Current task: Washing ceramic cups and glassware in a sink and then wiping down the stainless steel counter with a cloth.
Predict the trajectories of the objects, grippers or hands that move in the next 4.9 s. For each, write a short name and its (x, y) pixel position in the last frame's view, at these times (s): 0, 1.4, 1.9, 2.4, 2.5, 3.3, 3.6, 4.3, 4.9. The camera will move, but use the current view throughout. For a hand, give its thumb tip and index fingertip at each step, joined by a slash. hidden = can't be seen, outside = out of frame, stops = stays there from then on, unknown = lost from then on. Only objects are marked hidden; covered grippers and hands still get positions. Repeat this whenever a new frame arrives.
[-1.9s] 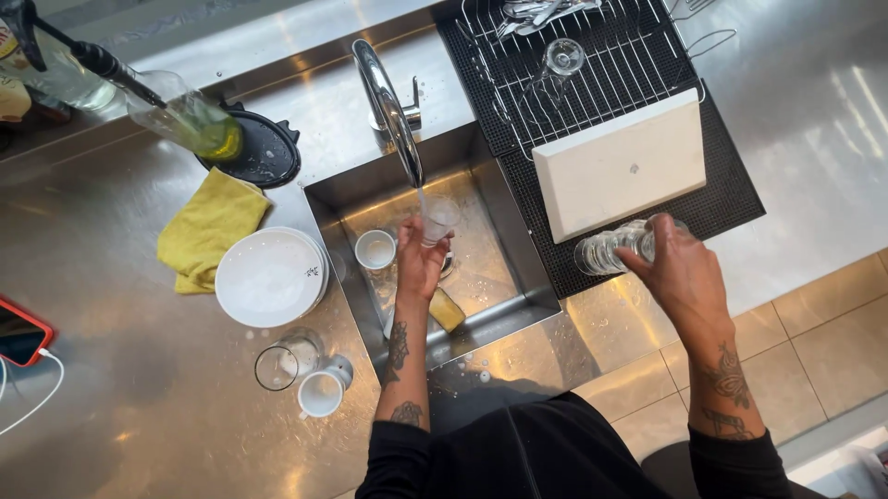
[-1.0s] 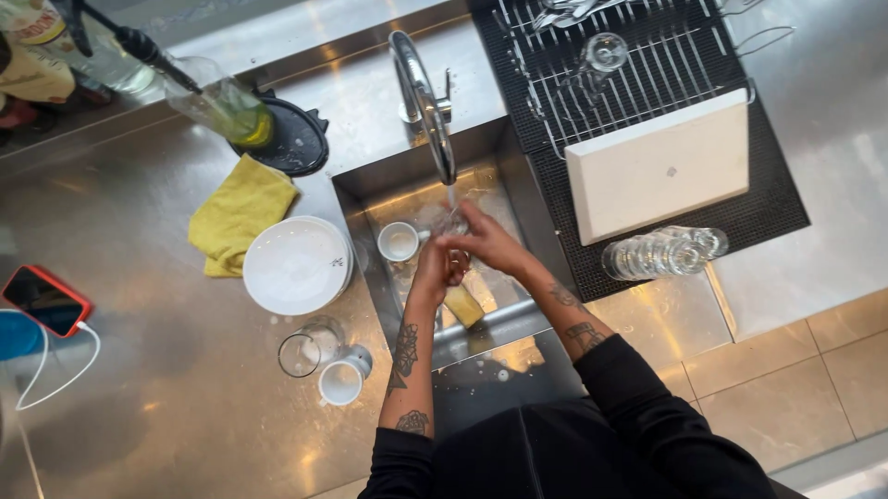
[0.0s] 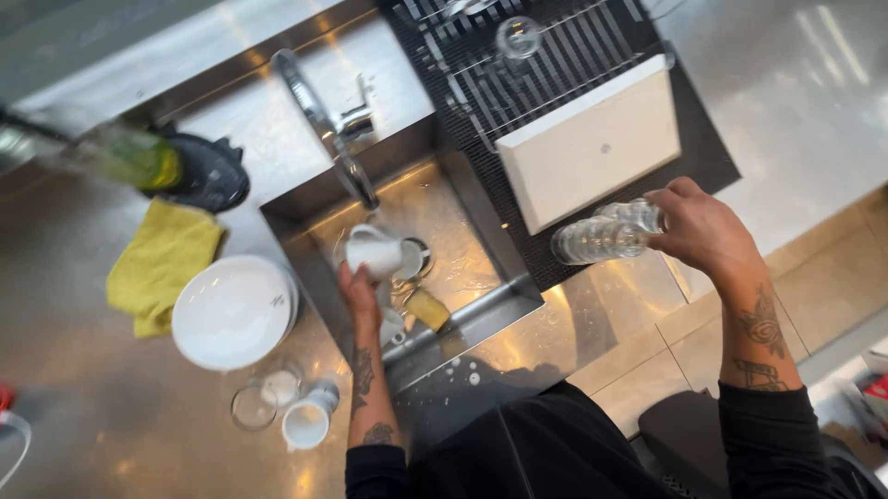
large white mug: (373, 255) (421, 252) (722, 88) (689, 197) (686, 197) (675, 185) stops
medium white cup: hidden hidden hidden (398, 266) (401, 262) (369, 242) (367, 230) (495, 160) (709, 154)
small white espresso cup: (391, 326) (391, 326) (391, 326) (391, 326) (391, 326) (391, 326) (391, 326) (395, 287) (399, 236)
left hand: (364, 265)/(360, 255) (446, 283)/(412, 237) (404, 250)/(372, 246) (390, 265)/(383, 260) (389, 268)/(385, 260) (359, 249)/(374, 242) (348, 279)/(357, 295) (391, 302)/(390, 301) (395, 240)/(392, 225)
right hand: (649, 239)/(648, 201) (445, 262)/(435, 237) (735, 130)/(733, 150) (701, 224)/(694, 237) (697, 222)/(689, 235) (373, 253)/(377, 210) (383, 206)/(363, 223) (481, 179)/(531, 124) (699, 145)/(747, 134)

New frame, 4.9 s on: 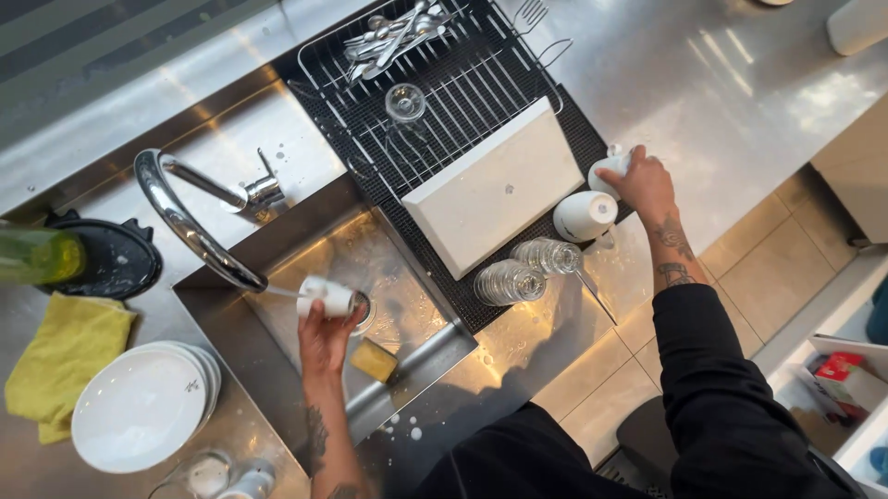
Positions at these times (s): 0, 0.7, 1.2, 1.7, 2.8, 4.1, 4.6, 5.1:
small white espresso cup: (326, 297) (311, 294) (315, 302) (315, 284) (586, 112) stops
small white espresso cup: outside outside outside outside (314, 278) (283, 284) (316, 289) (309, 291)
left hand: (322, 301)/(321, 285) (297, 299)/(307, 281) (335, 315)/(268, 307) (286, 458)/outside (286, 301)/(285, 272) (273, 288)/(261, 281) (299, 285)/(326, 266) (293, 299)/(319, 278)
right hand: (599, 167)/(638, 151) (345, 301)/(341, 278) (327, 278)/(305, 300) (297, 282)/(314, 255) (612, 119)/(625, 73) (320, 292)/(312, 270) (319, 320)/(304, 263) (323, 313)/(306, 267)

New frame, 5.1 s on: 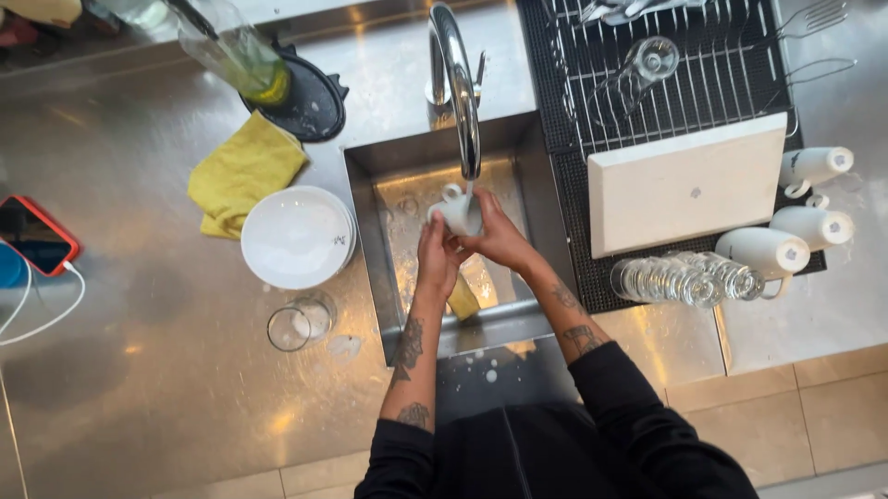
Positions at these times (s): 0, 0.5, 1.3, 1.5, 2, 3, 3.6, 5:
small white espresso cup: (457, 212) (456, 205) (466, 201) (449, 193) (667, 145) (845, 141) stops
clear drinking glass: (300, 322) (300, 322) (300, 322) (300, 322) (307, 307) (454, 195) (448, 209) (459, 199)
left hand: (432, 212)/(460, 205) (436, 202)/(460, 194) (461, 190)/(442, 167) (412, 244)/(408, 239) (344, 299)/(275, 323) (415, 194)/(438, 175) (418, 196)/(425, 189) (424, 206)/(455, 204)
right hand: (457, 239)/(462, 189) (460, 239)/(463, 173) (459, 230)/(460, 164) (438, 211)/(458, 181) (652, 178)/(676, 114) (830, 152)/outside (456, 197)/(448, 203) (474, 228)/(474, 222)

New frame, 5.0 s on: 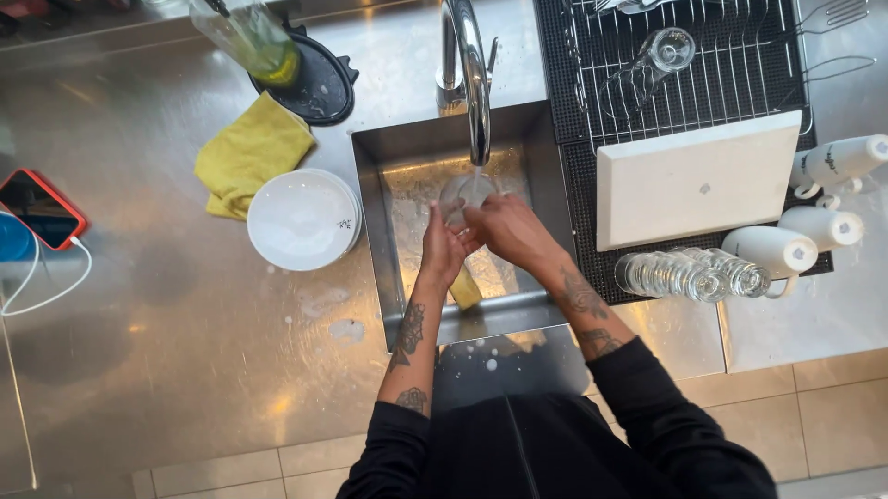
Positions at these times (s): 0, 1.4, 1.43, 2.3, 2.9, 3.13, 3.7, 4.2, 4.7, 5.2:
clear drinking glass: (468, 198) (466, 189) (465, 186) (488, 197) (737, 52) (723, 52) (701, 50) stops
white saucer with logo: (301, 220) (301, 220) (301, 220) (301, 220) (299, 207) (302, 213) (307, 211) (310, 217) (456, 196) (523, 156)
left hand: (432, 204)/(462, 202) (423, 194)/(444, 195) (422, 193)/(445, 193) (501, 227)/(467, 183) (292, 224)/(272, 236) (299, 230)/(284, 233) (290, 228)/(267, 222) (274, 230)/(263, 221) (431, 200)/(419, 189) (439, 205)/(438, 198)
right hand: (482, 228)/(481, 222) (475, 211)/(470, 211) (475, 210)/(470, 209) (490, 222)/(492, 155) (712, 82)/(770, 14) (690, 89)/(752, 17) (436, 244)/(441, 240) (333, 197)/(343, 180) (480, 172)/(477, 157) (551, 129)/(551, 115)

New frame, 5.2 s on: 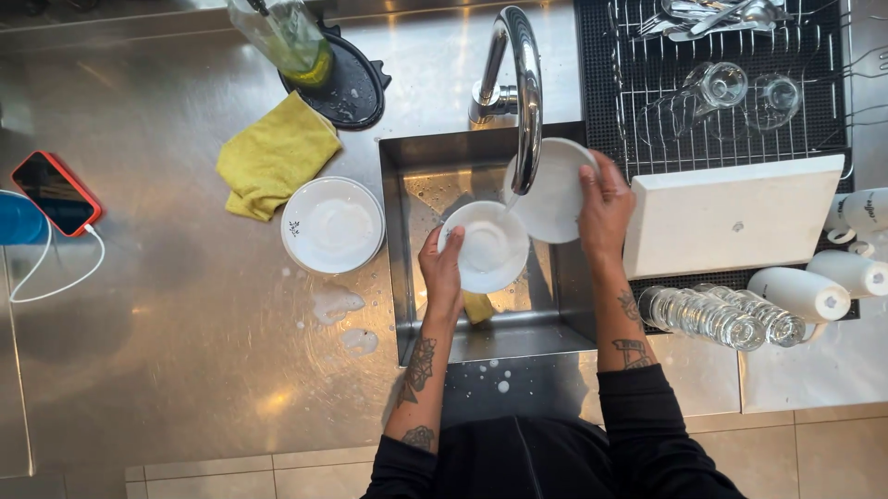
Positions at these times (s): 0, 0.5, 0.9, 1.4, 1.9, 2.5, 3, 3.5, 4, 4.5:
small white saucer: (483, 247) (479, 257) (451, 273) (472, 244) hidden hidden hidden hidden hidden hidden
small white saucer: (333, 225) (333, 225) (328, 226) (495, 213) (475, 240) (357, 336) (380, 317) (417, 293) hidden hidden
stack of white saucers: hidden hidden (286, 234) (286, 234) (286, 234) (260, 242) (325, 237) (395, 236) (481, 225) (470, 236)
left hand: (460, 230)/(459, 221) (463, 247)/(451, 221) (433, 267)/(418, 246) (434, 217)/(449, 209) (455, 243)/(440, 220) (344, 346)/(323, 323) (364, 324)/(339, 296) (388, 280)/(380, 258) (435, 228)/(447, 207) (411, 243)/(447, 226)
right hand: (584, 167)/(585, 152) (445, 202)/(451, 199) (360, 211)/(378, 211) (532, 202)/(540, 197) (417, 221)/(423, 199) (350, 215)/(350, 174) (411, 195)/(423, 189) (467, 204)/(488, 199) (522, 203)/(528, 175) (482, 225)/(494, 205)

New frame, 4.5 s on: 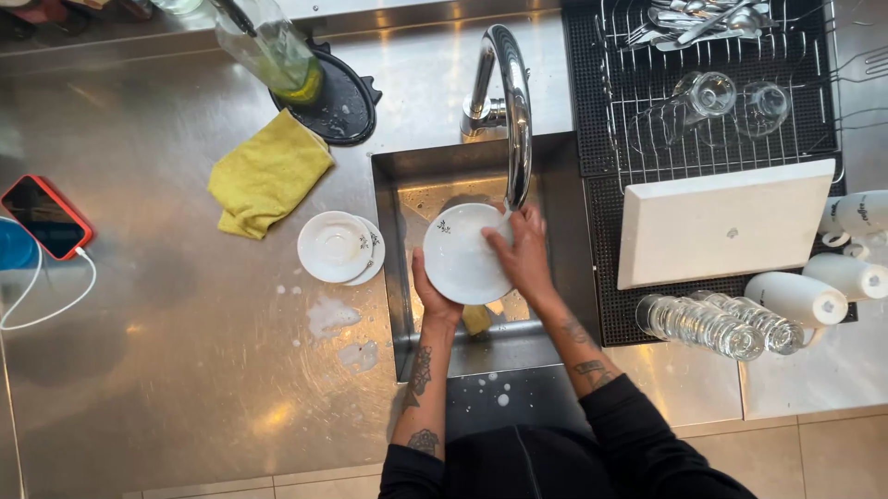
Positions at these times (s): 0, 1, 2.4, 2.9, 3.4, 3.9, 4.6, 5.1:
small white saucer: hidden hidden hidden hidden (469, 259) (470, 266) (471, 250) (569, 195)
small white saucer: hidden hidden (468, 259) (446, 234) (488, 217) (516, 223) hidden hidden
stack of white saucers: (472, 254) (481, 259) (489, 250) (463, 233) (469, 275) (483, 267) (459, 285) (468, 276)
left hand: (412, 252)/(448, 233) (451, 261)/(461, 250) (451, 264)/(449, 245) (442, 244)/(446, 225) (462, 257)/(451, 236) (460, 266)/(461, 248) (471, 255)/(465, 231) (471, 260)/(466, 241)
right hand: (484, 233)/(494, 212) (552, 206)/(558, 194) (535, 192)/(541, 191) (491, 238)/(507, 212) (522, 206)/(528, 194) (537, 200)/(541, 196) (477, 225)/(477, 203) (603, 178)/(609, 172)

